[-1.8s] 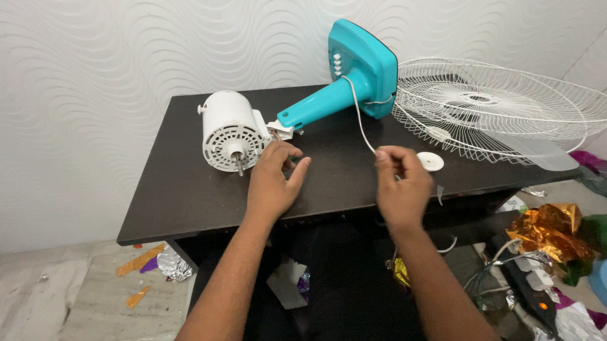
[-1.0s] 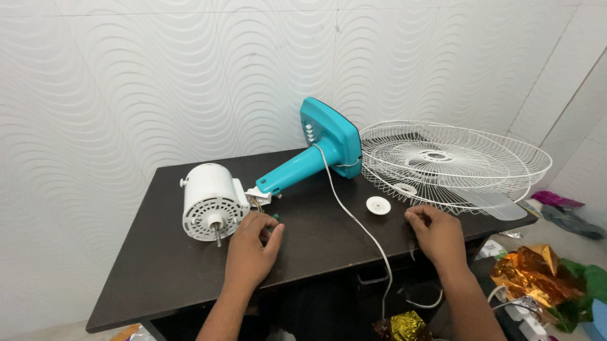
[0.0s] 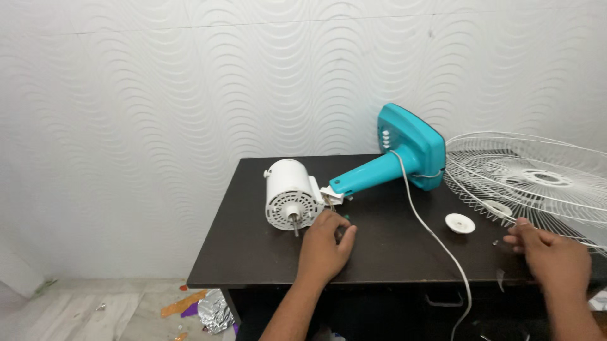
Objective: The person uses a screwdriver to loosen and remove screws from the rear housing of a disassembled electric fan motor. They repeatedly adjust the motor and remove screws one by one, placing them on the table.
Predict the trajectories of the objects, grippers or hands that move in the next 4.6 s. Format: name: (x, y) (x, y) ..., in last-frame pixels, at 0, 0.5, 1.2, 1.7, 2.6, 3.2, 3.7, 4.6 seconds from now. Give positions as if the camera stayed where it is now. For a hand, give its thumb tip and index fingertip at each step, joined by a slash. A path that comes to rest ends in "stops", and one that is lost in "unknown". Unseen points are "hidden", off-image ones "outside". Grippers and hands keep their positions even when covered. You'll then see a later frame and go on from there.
green-handled screwdriver: (345, 218) (345, 218) (329, 231) (319, 223) (319, 224) (320, 219) (322, 223) (317, 223)
left hand: (352, 229)/(345, 228) (276, 224)/(276, 205) (301, 216)/(301, 178) (298, 217)/(294, 178) (294, 217)/(295, 177) (295, 214)/(294, 177) stops
right hand: (517, 221)/(512, 237) (446, 225)/(432, 221) (332, 236)/(336, 231) (328, 219)/(320, 224) (327, 222)/(325, 225) (318, 220)/(322, 223) (314, 220)/(324, 215) (311, 223)/(318, 218)

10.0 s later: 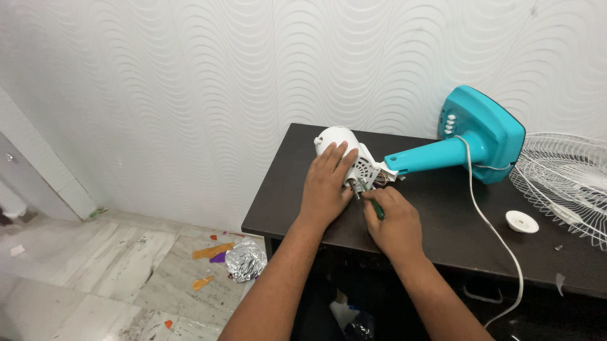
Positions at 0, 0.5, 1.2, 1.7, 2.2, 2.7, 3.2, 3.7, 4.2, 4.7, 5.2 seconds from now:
right hand: (365, 200)/(366, 193) (362, 202)/(365, 194) (370, 199)/(381, 197) (369, 196)/(376, 200) (369, 197)/(374, 198) (370, 197)/(376, 198) (369, 197)/(377, 194) (367, 199)/(375, 191) (368, 196)/(376, 188) (367, 204)/(366, 195) (364, 201)/(368, 193)

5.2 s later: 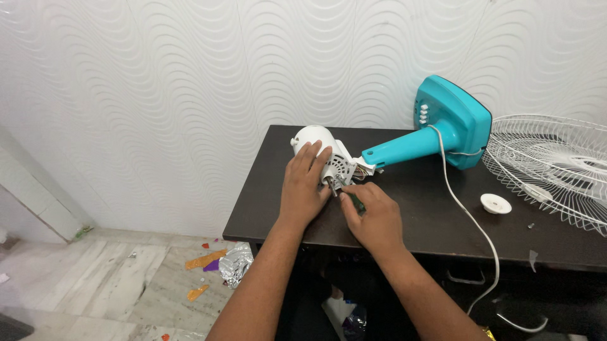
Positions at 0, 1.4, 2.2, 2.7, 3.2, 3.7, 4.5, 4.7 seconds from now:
right hand: (342, 196)/(345, 189) (346, 196)/(349, 188) (346, 194)/(353, 182) (337, 179)/(344, 175) stops

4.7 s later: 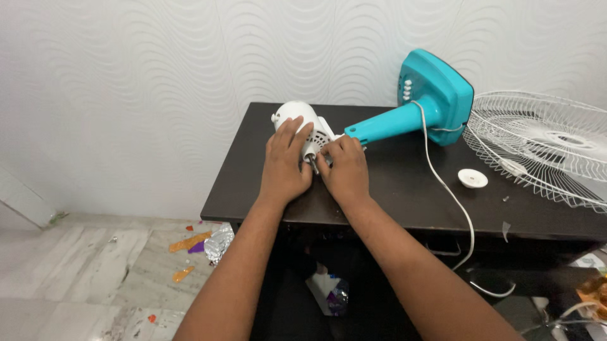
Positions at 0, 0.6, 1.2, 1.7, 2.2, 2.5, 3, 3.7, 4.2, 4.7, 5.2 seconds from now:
left hand: (304, 161)/(310, 125) (303, 159)/(309, 126) (303, 155)/(308, 119) (302, 158)/(303, 118) (303, 157)/(304, 119) (305, 156)/(305, 118) (304, 157)/(304, 119) (303, 158)/(305, 119) (305, 157)/(304, 118) (305, 162)/(306, 121) (303, 159)/(283, 118)

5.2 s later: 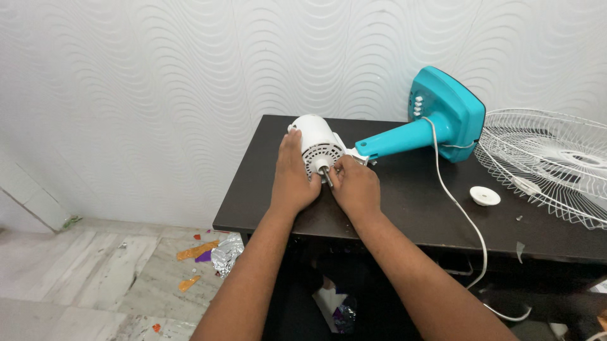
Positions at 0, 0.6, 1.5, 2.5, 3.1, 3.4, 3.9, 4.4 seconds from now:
small metal screw: hidden hidden hidden hidden (344, 159) (418, 181) (534, 215) (519, 211)
left hand: (313, 171)/(296, 131) (314, 173)/(298, 135) (315, 172)/(292, 135) (314, 170)/(292, 134) (312, 163)/(299, 136) (313, 161)/(303, 137) stops
right hand: (331, 169)/(338, 170) (330, 170)/(337, 170) (332, 171)/(339, 173) (339, 170)/(345, 168) (343, 160)/(348, 157) (413, 169)/(423, 163) (537, 217)/(543, 211) (522, 213)/(528, 208)

